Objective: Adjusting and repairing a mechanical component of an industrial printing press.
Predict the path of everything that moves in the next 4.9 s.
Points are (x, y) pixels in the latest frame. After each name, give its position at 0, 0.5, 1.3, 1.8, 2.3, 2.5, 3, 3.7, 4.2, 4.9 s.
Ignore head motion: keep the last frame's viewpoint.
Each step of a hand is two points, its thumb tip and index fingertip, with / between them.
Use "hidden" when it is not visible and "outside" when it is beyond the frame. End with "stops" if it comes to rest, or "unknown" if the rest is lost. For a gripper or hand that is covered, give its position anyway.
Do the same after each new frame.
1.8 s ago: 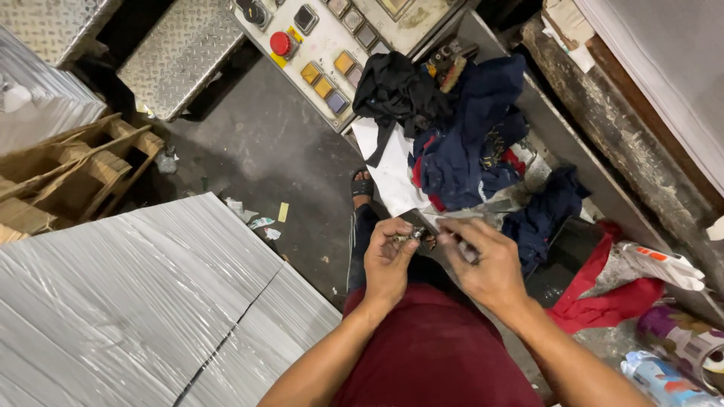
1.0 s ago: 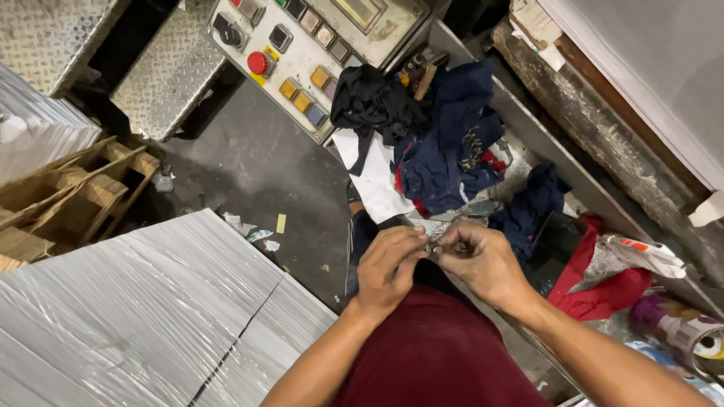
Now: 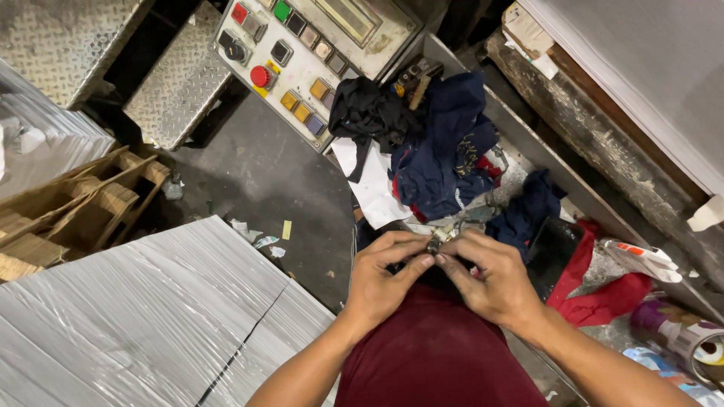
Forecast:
small metal component with brass ring end: (436, 243) (433, 248) (436, 241) (429, 241) (429, 228) (426, 230) (419, 233) (417, 224) stops
left hand: (428, 257)/(429, 241) (429, 260)/(427, 243) (427, 250)/(427, 240) (426, 245)/(420, 237) (423, 244)/(417, 239) (424, 252)/(418, 242) (416, 245)/(413, 241) (418, 231)/(414, 222) (422, 227)/(401, 215) (417, 225)/(391, 215)
right hand: (442, 260)/(443, 253) (438, 272)/(439, 256) (439, 260)/(442, 252) (435, 258)/(438, 250) (439, 253)/(440, 237) (435, 255)/(435, 239) (467, 239)/(456, 216) (461, 237)/(462, 227) (447, 232)/(450, 223) (442, 246)/(442, 230)

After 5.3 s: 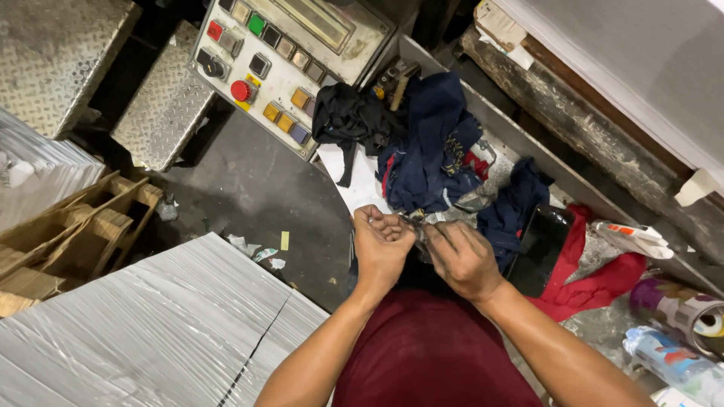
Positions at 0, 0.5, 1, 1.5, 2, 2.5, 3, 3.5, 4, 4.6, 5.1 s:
flat grey metal blade: (423, 230) (440, 223) (450, 215) (450, 215) (450, 215) (450, 215) hidden hidden hidden (447, 211) (445, 232)
left hand: (410, 226)/(383, 215) (401, 230)/(378, 216) (405, 238)/(400, 228) (412, 243)/(412, 238) (417, 242)/(414, 233) (419, 235)/(416, 227) (417, 236)/(417, 223) (414, 230)/(411, 225) (408, 229)/(408, 222) (399, 234)/(397, 227) (434, 235)/(428, 233)
right hand: (432, 242)/(429, 226) (439, 249)/(435, 233) (428, 242)/(430, 229) (422, 247)/(428, 236) (432, 243)/(434, 231) (429, 240)/(434, 227) (429, 244)/(432, 230) (422, 235)/(422, 228) (423, 236)/(425, 229) (453, 229)/(455, 213) (463, 246)/(466, 235)

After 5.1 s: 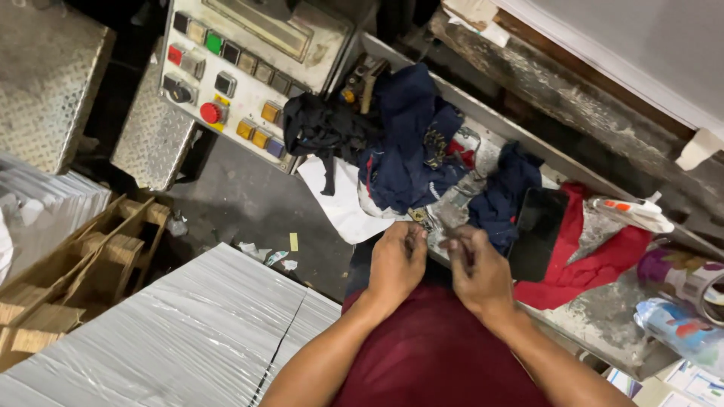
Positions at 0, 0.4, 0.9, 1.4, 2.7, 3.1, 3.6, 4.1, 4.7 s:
small metal component with brass ring end: (417, 220) (417, 219) (414, 219) (409, 218) (408, 225) (407, 238) (427, 257) (453, 268) (448, 264)
flat grey metal blade: (439, 226) (431, 232) (425, 236) (425, 233) (434, 215) (432, 209) (432, 217) stops
left hand: (425, 234)/(419, 232) (424, 229)/(418, 231) (419, 231)/(413, 231) (416, 228)/(412, 228) (412, 242)/(406, 239) (413, 260)/(410, 253) (434, 281)/(426, 277) (441, 288)/(436, 284) (432, 262)/(440, 242)
right hand: (456, 242)/(458, 229) (442, 246)/(444, 239) (436, 252)/(436, 243) (438, 246)/(438, 239) (444, 225)/(440, 211) (427, 261)/(425, 239) (444, 284)/(450, 260) (467, 286)/(477, 278) (471, 300)/(460, 257)

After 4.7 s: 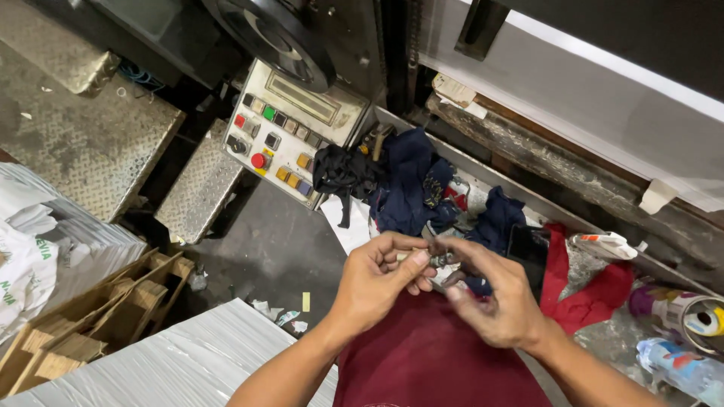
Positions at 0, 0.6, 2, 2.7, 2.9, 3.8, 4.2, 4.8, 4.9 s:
small metal component with brass ring end: (437, 261) (422, 299) (440, 287) (442, 290) (444, 297) (439, 299) (435, 305) stops
left hand: (423, 258)/(430, 246) (432, 311)/(422, 295) (445, 300)/(433, 283) (447, 298)/(433, 285) (448, 310)/(436, 296) (440, 310)/(429, 298) (436, 313)/(425, 301) (419, 294)/(417, 290) (421, 294)/(424, 286)
right hand: (453, 286)/(442, 247) (455, 319)/(442, 289) (452, 297)/(445, 257) (451, 306)/(445, 265) (461, 304)/(454, 271) (451, 317)/(448, 283) (440, 328)/(441, 290) (478, 299)/(462, 266) (451, 312)/(444, 271)

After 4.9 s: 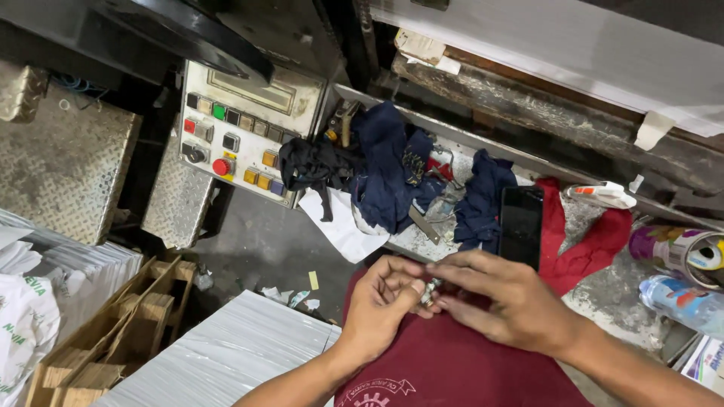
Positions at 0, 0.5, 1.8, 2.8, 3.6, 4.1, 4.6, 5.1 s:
small metal component with brass ring end: (429, 291) (430, 286) (395, 254) (397, 259) (399, 278) (394, 271) (404, 271) (406, 271)
flat grey metal blade: (424, 224) (424, 224) (403, 260) (457, 255) (411, 277) (433, 271) (409, 277) (413, 275)
left hand: (417, 285)/(418, 276) (425, 291)/(420, 280) (389, 262)/(391, 253) (392, 273)/(390, 266) (407, 285)/(393, 275) (402, 288)/(391, 278) (399, 276)/(402, 262) (404, 277)/(408, 262)
right hand: (448, 306)/(435, 266) (436, 296)/(436, 274) (417, 259)/(414, 259) (460, 242)/(455, 251) (421, 276)/(421, 288) (443, 269)/(440, 279) (421, 278)/(424, 292) (425, 273)/(424, 283)

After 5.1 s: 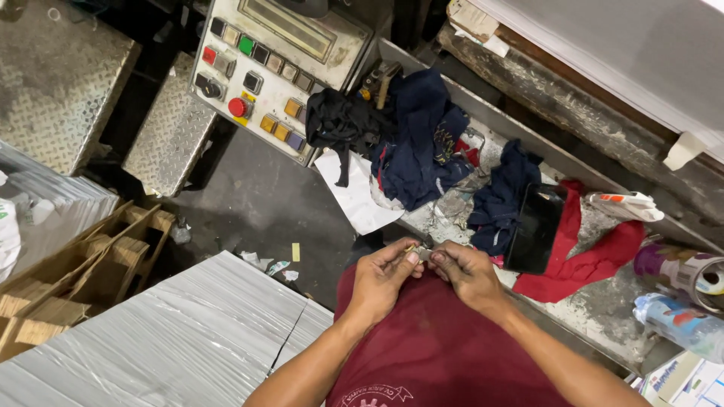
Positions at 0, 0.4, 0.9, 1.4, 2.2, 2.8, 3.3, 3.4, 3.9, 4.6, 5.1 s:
flat grey metal blade: (425, 254) (435, 252) (422, 258) (425, 265) (423, 264) (427, 258) (427, 262) (426, 261) (429, 257) (497, 209) (424, 256)
left hand: (413, 256)/(418, 243) (399, 243)/(412, 237) (405, 250)/(418, 247) (414, 264)/(422, 255) (418, 269)/(420, 249) (420, 269)/(418, 256) (417, 263)/(420, 250) (418, 266)/(422, 253) (425, 267)/(421, 252) (417, 266)/(416, 259) (411, 251)/(420, 261)
right hand: (435, 255)/(431, 266) (448, 245)/(443, 259) (431, 258)/(431, 274) (434, 264)/(434, 279) (434, 262)/(433, 276) (440, 261)/(436, 270) (436, 264)/(439, 280) (436, 263)/(437, 279) (441, 258)/(438, 270) (491, 228)/(480, 234) (435, 255)/(436, 272)

